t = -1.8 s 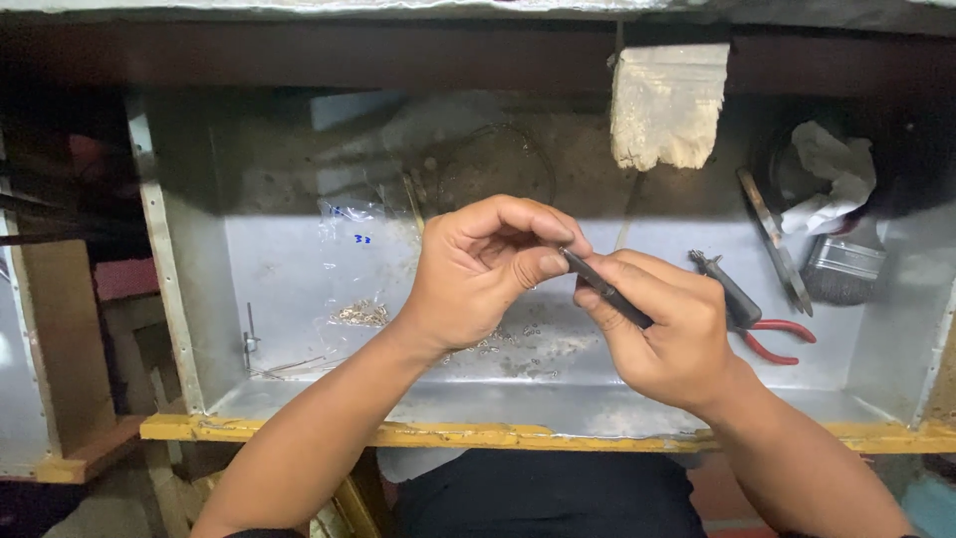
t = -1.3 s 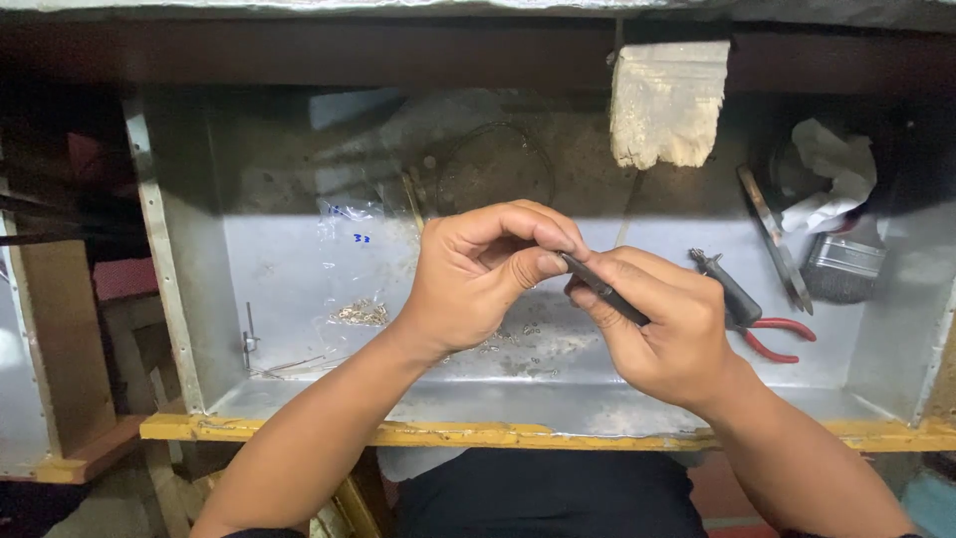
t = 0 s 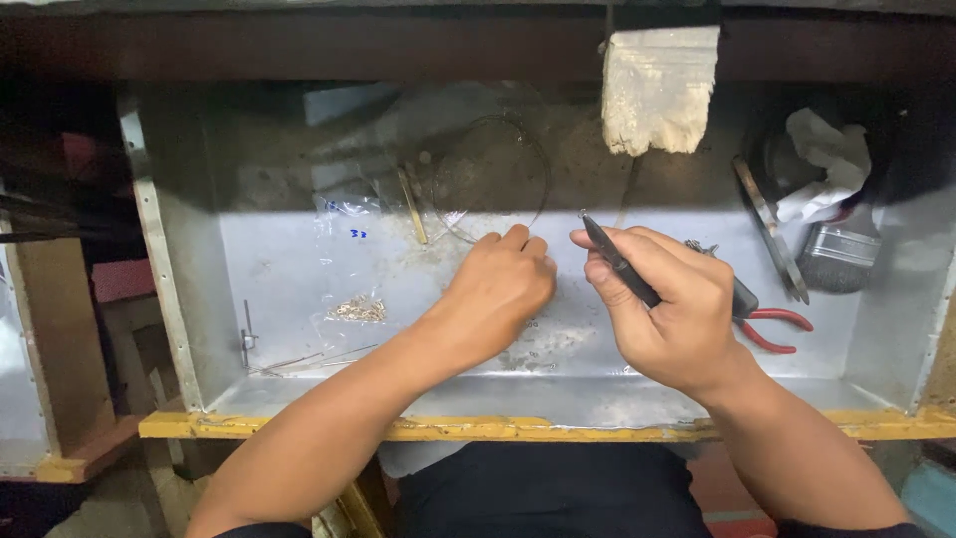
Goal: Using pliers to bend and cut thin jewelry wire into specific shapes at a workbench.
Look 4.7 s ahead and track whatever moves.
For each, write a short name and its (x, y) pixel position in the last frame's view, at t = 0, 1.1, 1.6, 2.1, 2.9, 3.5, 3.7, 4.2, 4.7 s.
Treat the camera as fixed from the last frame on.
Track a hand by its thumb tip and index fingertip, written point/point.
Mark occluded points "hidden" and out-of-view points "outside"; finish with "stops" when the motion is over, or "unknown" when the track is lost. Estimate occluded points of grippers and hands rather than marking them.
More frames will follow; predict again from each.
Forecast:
black-handled pliers: (621, 263) (608, 285) (606, 288) (608, 290) (605, 296) (604, 301) stops
small metal wire jewelry piece: hidden (558, 242) (556, 245) (560, 252) (548, 259) (545, 267) (546, 262) (554, 270) (553, 268)
left hand: (491, 290)/(518, 299) (556, 257)/(541, 243) (552, 260)/(542, 247) (552, 260)/(540, 242) (545, 250)/(545, 252) (542, 250)/(539, 266) (544, 247)/(545, 257) (552, 256)/(558, 258) (549, 257)/(559, 261)
right hand: (594, 259)/(585, 236) (579, 284)/(573, 262) (575, 291)/(561, 266) (580, 292)/(566, 275) (575, 298)/(559, 278) (576, 297)/(561, 281) (578, 296)/(564, 279) (575, 307)/(557, 286) (579, 305)/(578, 282)

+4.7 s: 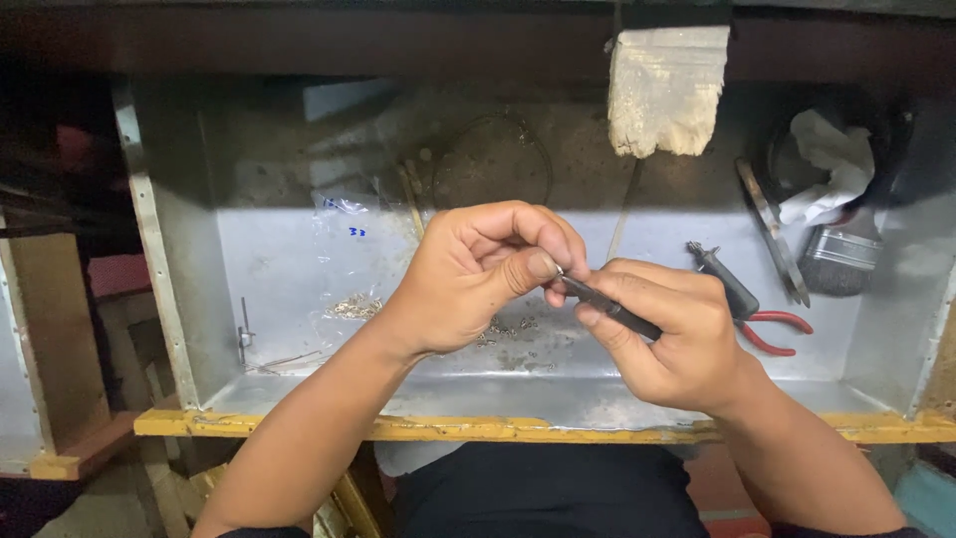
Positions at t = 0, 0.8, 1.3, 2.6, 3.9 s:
black-handled pliers: (612, 308) (608, 310) (604, 309) (664, 263) (610, 295)
small metal wire jewelry piece: (559, 271) (551, 272) (548, 271) (602, 276) (565, 255)
left hand: (556, 260)/(565, 265) (548, 258)/(559, 275) (546, 255)/(556, 274) (592, 276)/(597, 271) (554, 262)/(552, 264)
right hand: (583, 308)/(582, 285) (578, 307)/(575, 290) (574, 303)/(564, 297) (617, 268)/(613, 289) (588, 285)/(585, 286)

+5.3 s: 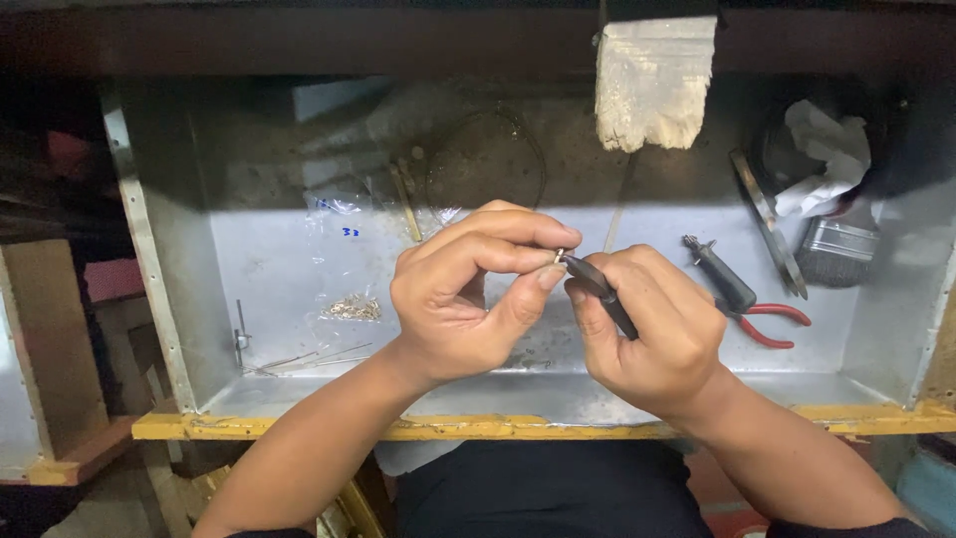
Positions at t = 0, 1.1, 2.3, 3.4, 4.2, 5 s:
left hand: (551, 271)/(548, 265) (545, 262)/(544, 254) (546, 253)/(541, 249) stops
right hand: (583, 279)/(581, 283) (566, 290)/(568, 287) (563, 298)/(557, 290) (562, 300)/(557, 295) (566, 301)/(560, 295) (570, 295)/(567, 288)

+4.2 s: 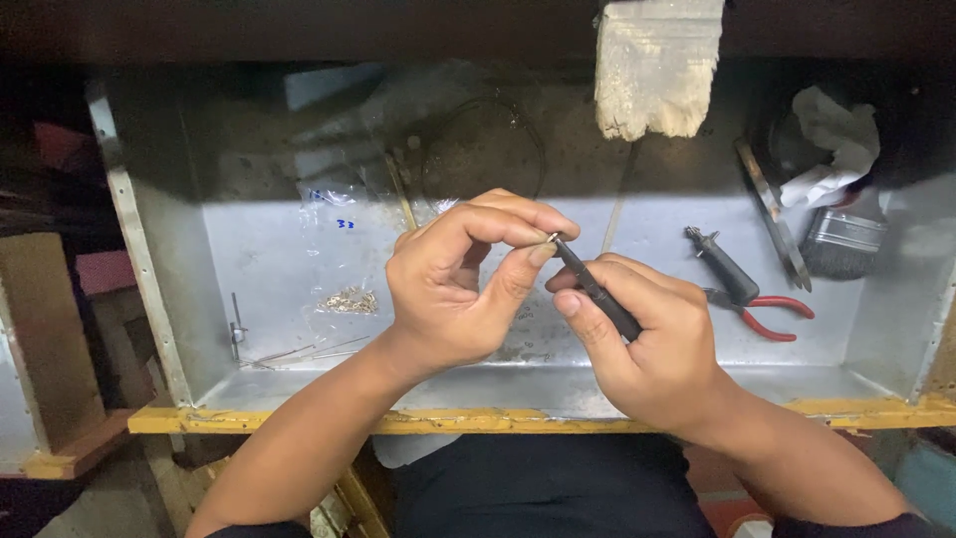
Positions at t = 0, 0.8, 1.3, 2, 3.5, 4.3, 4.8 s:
black-handled pliers: (600, 293) (596, 291) (598, 292) (600, 296) (671, 270) (658, 285) (660, 273)
small metal wire jewelry piece: (553, 236) (550, 233) (551, 234) (553, 236) (579, 264) (591, 273) (595, 265)
left hand: (544, 250)/(536, 247) (542, 244)/(534, 240) (542, 244)/(531, 241) (544, 248)/(536, 245) (565, 262)/(570, 268) (582, 273)/(578, 271) (586, 274)/(585, 265)
right hand: (565, 296)/(559, 290) (568, 290)/(566, 282) (566, 294)/(560, 277) (567, 300)/(560, 281) (607, 270)/(614, 253) (606, 267)/(612, 273) (611, 262)/(617, 267)

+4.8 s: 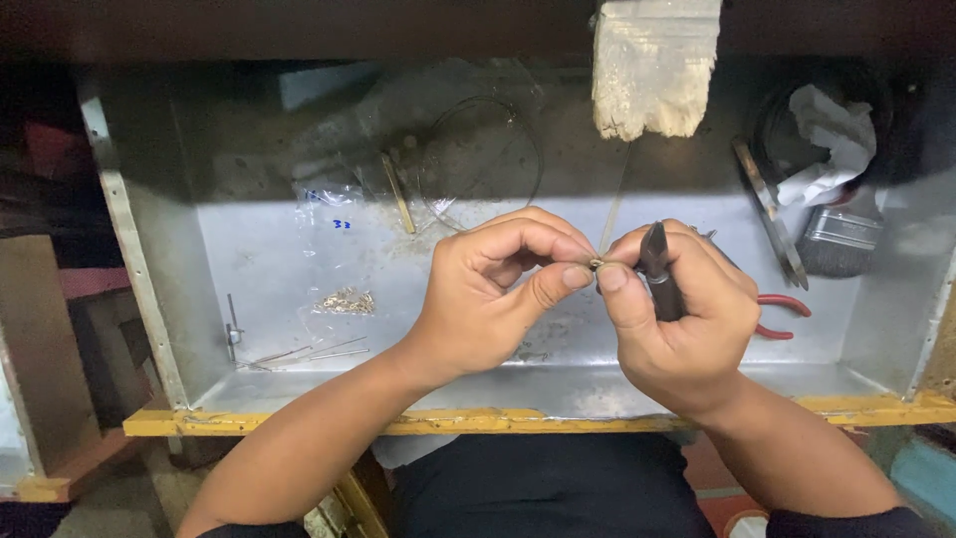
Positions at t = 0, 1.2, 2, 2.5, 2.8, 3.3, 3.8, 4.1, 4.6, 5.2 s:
black-handled pliers: (659, 272) (651, 304) (639, 336) (647, 297) (648, 282) (659, 287) (641, 292) (608, 289) (603, 285) (601, 296)
small metal wire jewelry piece: (593, 265) (579, 299) (579, 327) (591, 294) (592, 269) (590, 268) (555, 257) (553, 259) (553, 261) (555, 267)
left hand: (584, 273)/(584, 264) (570, 299)/(569, 262) (579, 319)/(591, 268) (586, 288)/(584, 263) (590, 275)/(587, 262) (576, 274)/(574, 269) (547, 272)/(537, 266) (546, 276)/(538, 269) (552, 283)/(542, 267) (549, 286)/(543, 273)
right hand: (609, 262)/(615, 266) (590, 293)/(590, 280) (645, 291)/(592, 316) (611, 259)/(604, 280) (602, 252)/(610, 254) (611, 259)/(619, 261) (600, 273)/(601, 266) (578, 270)/(576, 266) (588, 260)/(577, 257) (569, 284)/(573, 274)

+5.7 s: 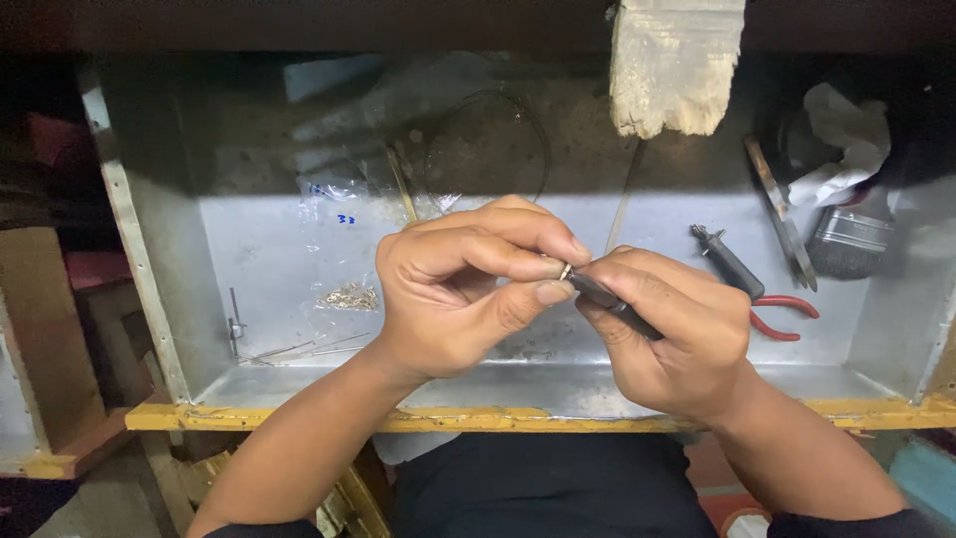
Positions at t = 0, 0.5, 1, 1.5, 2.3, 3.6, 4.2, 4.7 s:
small metal wire jewelry piece: (565, 272) (564, 277) (568, 285) (571, 292) (583, 305) (566, 272) (569, 258) (569, 252)
left hand: (560, 295)/(549, 276) (560, 299)/(554, 281) (567, 312)/(556, 290) (566, 315)/(559, 297) (578, 327)/(567, 310) (559, 290)/(557, 275) (558, 274)/(559, 259) (556, 264)/(560, 254)
right hand: (584, 290)/(586, 276) (587, 280)/(593, 273) (583, 277)/(593, 273) (589, 277)/(598, 275) (588, 297)/(588, 269) (586, 277)/(589, 270) (590, 268)/(588, 264) (596, 270)/(590, 261)

